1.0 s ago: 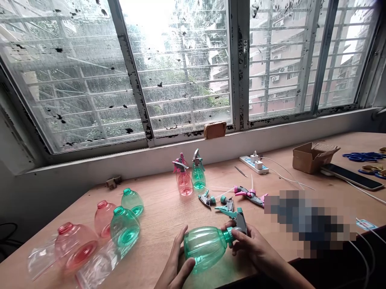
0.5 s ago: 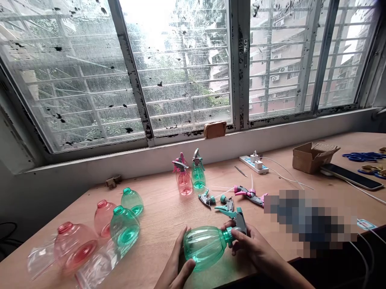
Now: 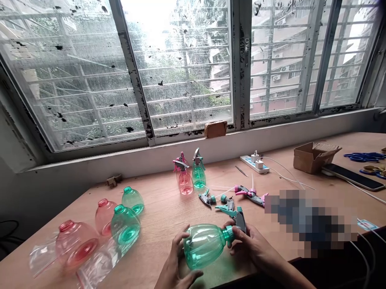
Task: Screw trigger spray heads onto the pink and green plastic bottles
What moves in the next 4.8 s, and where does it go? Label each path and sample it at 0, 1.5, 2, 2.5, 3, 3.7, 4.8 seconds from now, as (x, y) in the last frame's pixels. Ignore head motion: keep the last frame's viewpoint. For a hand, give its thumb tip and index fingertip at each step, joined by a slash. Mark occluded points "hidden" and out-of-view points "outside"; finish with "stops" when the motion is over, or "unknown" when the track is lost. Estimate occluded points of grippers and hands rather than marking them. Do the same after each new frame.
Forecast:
green plastic bottle: (205, 245) (207, 245) (206, 249) (206, 253) (206, 251) (206, 248) (209, 250)
left hand: (198, 270)/(188, 236) (198, 272)/(185, 226) (194, 267)/(189, 230) outside/(189, 228) (202, 286)/(190, 229) (193, 269)/(189, 231) (191, 260)/(190, 232)

